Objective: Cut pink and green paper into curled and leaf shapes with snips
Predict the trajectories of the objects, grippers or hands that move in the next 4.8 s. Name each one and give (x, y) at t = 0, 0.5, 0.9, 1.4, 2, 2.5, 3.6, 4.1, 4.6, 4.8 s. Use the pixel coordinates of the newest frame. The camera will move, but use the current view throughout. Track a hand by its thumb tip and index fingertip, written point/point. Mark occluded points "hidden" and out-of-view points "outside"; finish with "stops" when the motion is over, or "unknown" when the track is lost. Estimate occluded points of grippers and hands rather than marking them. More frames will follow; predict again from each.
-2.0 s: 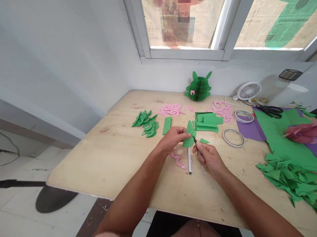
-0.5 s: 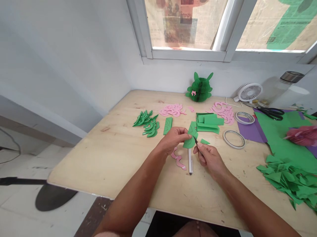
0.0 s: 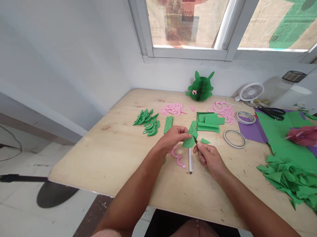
folded green paper piece: (192, 135) (191, 135) (191, 135) (191, 135) (191, 135) (191, 134) (196, 144) stops
small dark-bladed snips: (197, 143) (196, 144) (196, 143) (196, 143) (196, 143) (198, 142) (209, 141) stops
left hand: (192, 137)/(188, 139) (191, 137)/(187, 139) (191, 137)/(186, 139) (191, 137)/(187, 139) (192, 137)/(187, 140) (192, 135)/(186, 138) (201, 140)/(196, 142) stops
right hand: (198, 142)/(195, 153) (197, 142)/(195, 154) (197, 142)/(194, 153) (197, 142)/(194, 154) (197, 143)/(195, 154) (199, 141)/(195, 151) (201, 143)/(202, 145) stops

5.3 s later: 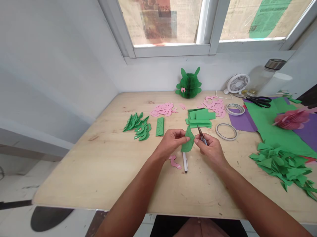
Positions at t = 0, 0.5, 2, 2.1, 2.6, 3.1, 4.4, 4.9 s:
folded green paper piece: (189, 140) (189, 144) (192, 139) (192, 139) (197, 134) (197, 132) (192, 130) (190, 131)
small dark-bladed snips: (203, 137) (202, 135) (209, 133) (209, 132) (215, 132) (214, 133) (210, 135) (209, 135)
left hand: (192, 139)/(188, 142) (192, 142)/(189, 143) (191, 144)/(188, 146) (191, 144)/(187, 146) (193, 139)/(191, 132) (201, 140)/(191, 129) (194, 136)/(192, 138) (192, 135)/(190, 136)
right hand: (194, 139)/(196, 142) (195, 138)/(195, 141) (201, 134)/(205, 138) (201, 134)/(206, 139) (207, 130)/(212, 137) (207, 131)/(210, 138) (203, 133)/(205, 138) (203, 133)/(204, 140)

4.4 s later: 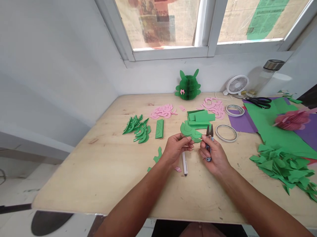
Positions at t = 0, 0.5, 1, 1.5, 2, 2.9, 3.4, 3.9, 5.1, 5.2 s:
folded green paper piece: (191, 132) (189, 133) (179, 126) (182, 129) (183, 131) stops
small dark-bladed snips: (209, 137) (208, 137) (197, 144) (192, 147) (192, 146) (193, 147) (193, 147) (193, 147) (189, 143) (190, 143)
left hand: (193, 138)/(191, 140) (191, 137)/(189, 139) (181, 132)/(178, 133) (183, 134)/(182, 135) (185, 135)/(184, 137) stops
right hand: (202, 136)/(205, 140) (202, 135)/(203, 142) (196, 138)/(191, 149) (190, 141)/(189, 154) stops

